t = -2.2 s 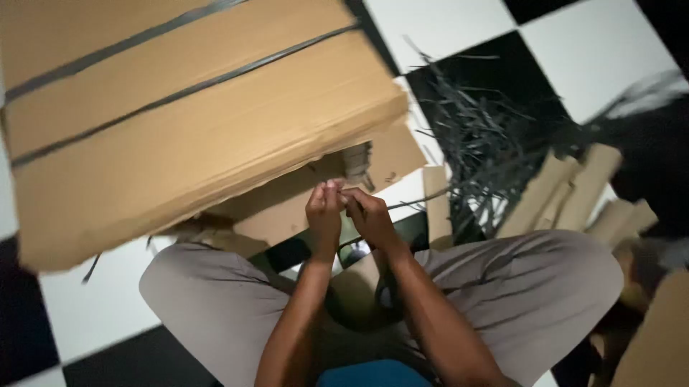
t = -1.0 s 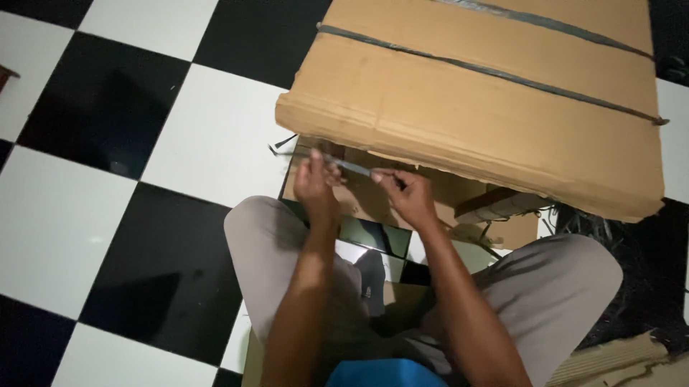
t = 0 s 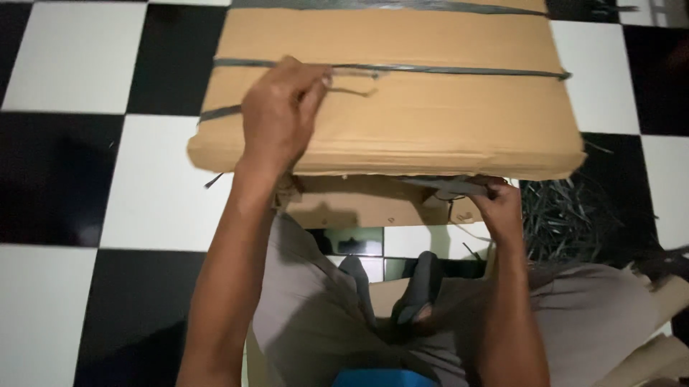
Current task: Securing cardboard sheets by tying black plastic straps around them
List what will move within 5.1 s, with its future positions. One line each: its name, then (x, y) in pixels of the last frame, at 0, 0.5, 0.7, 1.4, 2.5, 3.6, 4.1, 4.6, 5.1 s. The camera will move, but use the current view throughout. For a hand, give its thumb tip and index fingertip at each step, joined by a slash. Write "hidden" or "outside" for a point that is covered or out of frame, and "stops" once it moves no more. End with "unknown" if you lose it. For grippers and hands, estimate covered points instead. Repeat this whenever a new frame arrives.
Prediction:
black plastic strap: (222, 112) (262, 115) (267, 111) (303, 116) (314, 106) (316, 106) (312, 116) stops
left hand: (321, 80)/(328, 73) (434, 87)/(437, 85) (450, 84)/(452, 84) (525, 102)/(526, 106) (545, 112)/(544, 113) (556, 122)/(571, 109) (549, 121)/(552, 120) (549, 111)/(541, 112) (558, 100)/(547, 109)
right hand: (468, 192)/(468, 183) (534, 176)/(521, 165) (556, 165)/(544, 171) (585, 137)/(588, 142) (560, 116)/(597, 97) (565, 118)/(552, 115) (555, 131)/(554, 121) (537, 130)/(525, 125) (541, 127)/(506, 148)

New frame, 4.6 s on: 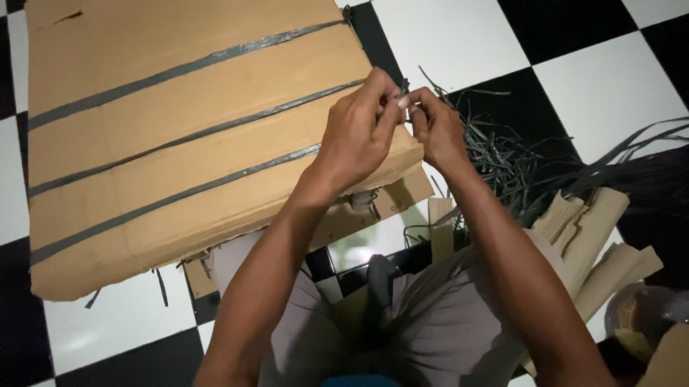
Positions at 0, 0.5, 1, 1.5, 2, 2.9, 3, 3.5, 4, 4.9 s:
left hand: (400, 103)/(393, 106) (399, 93)/(397, 102) (405, 103)/(410, 109) (406, 106)/(409, 108) (393, 123)/(384, 87) (401, 121)/(406, 94) (397, 125)/(404, 93) (393, 119)/(397, 80) (394, 122)/(397, 87) (392, 120)/(394, 123)
right hand: (418, 110)/(406, 109) (414, 110)/(398, 137) (427, 100)/(427, 110) (420, 96)/(421, 98) (420, 124)/(424, 104) (424, 111)/(417, 114) (427, 108)/(420, 110) (412, 110)/(416, 110) (413, 120)/(410, 121) (415, 121)/(413, 122)

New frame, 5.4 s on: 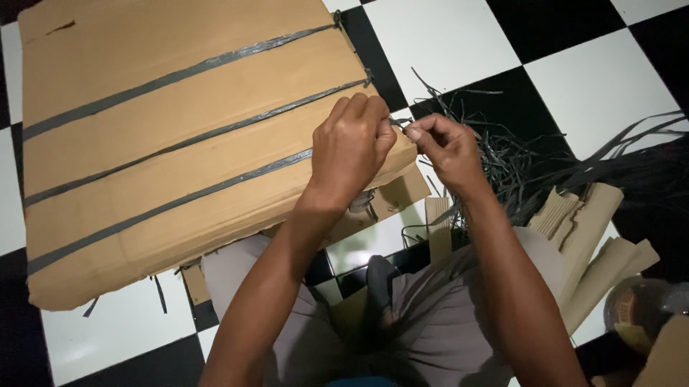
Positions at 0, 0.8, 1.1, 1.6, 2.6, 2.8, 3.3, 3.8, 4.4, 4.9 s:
black plastic strap: (180, 200) (212, 216) stops
black plastic strap: hidden hidden hidden (400, 219) (406, 220) (404, 213) (399, 206) (398, 206) (408, 217) (401, 217)
left hand: (378, 123)/(380, 119) (417, 168)/(421, 152) (431, 238)/(436, 235) (382, 246)/(379, 245) (398, 245)/(400, 238) (385, 217)/(389, 214) (377, 215)/(384, 216) (373, 216)/(383, 210) (392, 229)/(388, 226) (385, 223)/(381, 219)
right hand: (411, 133)/(407, 128) (413, 161)/(406, 155) (404, 215)/(402, 216) (411, 250)/(412, 254) (399, 242)/(400, 236) (387, 246)/(388, 242) (395, 239)/(398, 232) (393, 233)/(403, 222) (396, 226)/(396, 220) (385, 232)/(386, 224)

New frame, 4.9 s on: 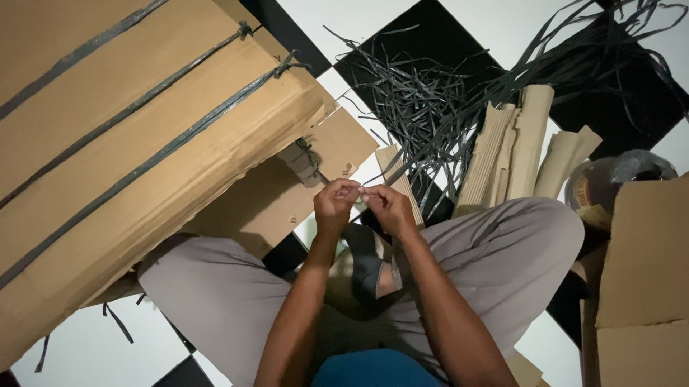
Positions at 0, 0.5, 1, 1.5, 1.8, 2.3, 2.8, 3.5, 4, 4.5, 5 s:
black plastic strap: (377, 181) (370, 188) (366, 188) (367, 191) (367, 193) (371, 193) (373, 195) (378, 198) (386, 199) (344, 187) (307, 213)
left hand: (362, 190)/(358, 187) (363, 192)/(366, 184) (356, 184)/(356, 181) (359, 185)/(360, 183) (362, 186)/(361, 184) (363, 188)/(364, 185) (369, 191)/(369, 188) (372, 202)/(372, 198) (388, 215)/(381, 224) (319, 180)/(318, 177) (252, 210)/(248, 221)
right hand: (365, 200)/(365, 192) (375, 191)/(370, 188) (374, 192)/(371, 191) (373, 194)/(374, 191) (370, 198)/(372, 193) (378, 192)/(377, 193) (376, 191)/(379, 188) (382, 196)/(377, 197) (394, 188)/(394, 181) (365, 191)/(361, 193) (334, 210)/(338, 212)

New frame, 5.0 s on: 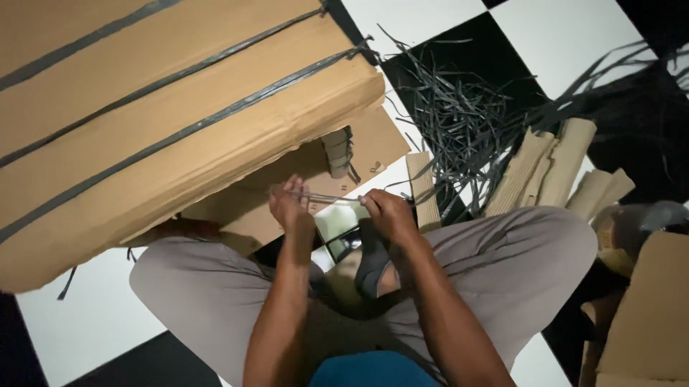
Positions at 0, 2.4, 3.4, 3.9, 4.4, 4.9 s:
black plastic strap: (332, 199) (312, 191) (286, 184) (283, 177) (284, 152) (289, 149)
left hand: (278, 185)/(271, 195) (313, 215)/(305, 200) (294, 201)/(303, 195) (312, 199)/(312, 190) (333, 199)/(333, 196) (330, 200)/(317, 187)
right hand: (363, 200)/(365, 203) (345, 200)/(345, 204) (338, 200)/(339, 205) (340, 207)/(335, 203) (337, 198)/(337, 186) (335, 193)/(328, 185)

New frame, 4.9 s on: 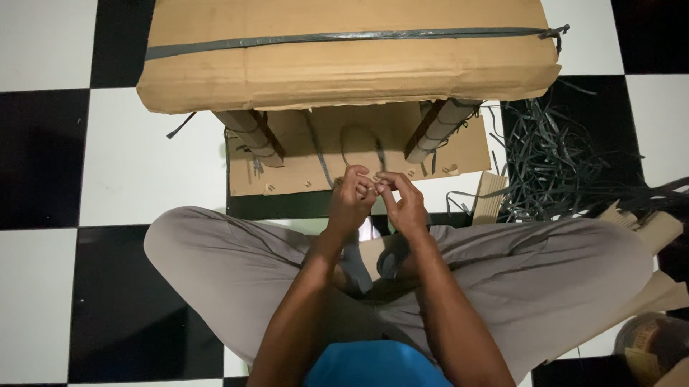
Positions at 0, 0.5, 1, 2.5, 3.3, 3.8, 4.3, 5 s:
black plastic strap: (357, 126) (373, 136) (376, 132) (375, 147) (381, 149) (387, 149) stops
left hand: (372, 191)/(366, 173) (374, 188)/(370, 180) (380, 185)/(375, 179) (369, 180)/(371, 179) (372, 178)/(372, 179) (381, 180)/(379, 180) (390, 190)/(393, 184) (383, 189)/(383, 180)
right hand: (379, 187)/(377, 177) (374, 184)/(372, 181) (383, 181)/(388, 173) (381, 182)/(378, 183) (378, 185)/(380, 182) (391, 182)/(390, 184) (395, 185)/(394, 187) (412, 178)/(410, 181)

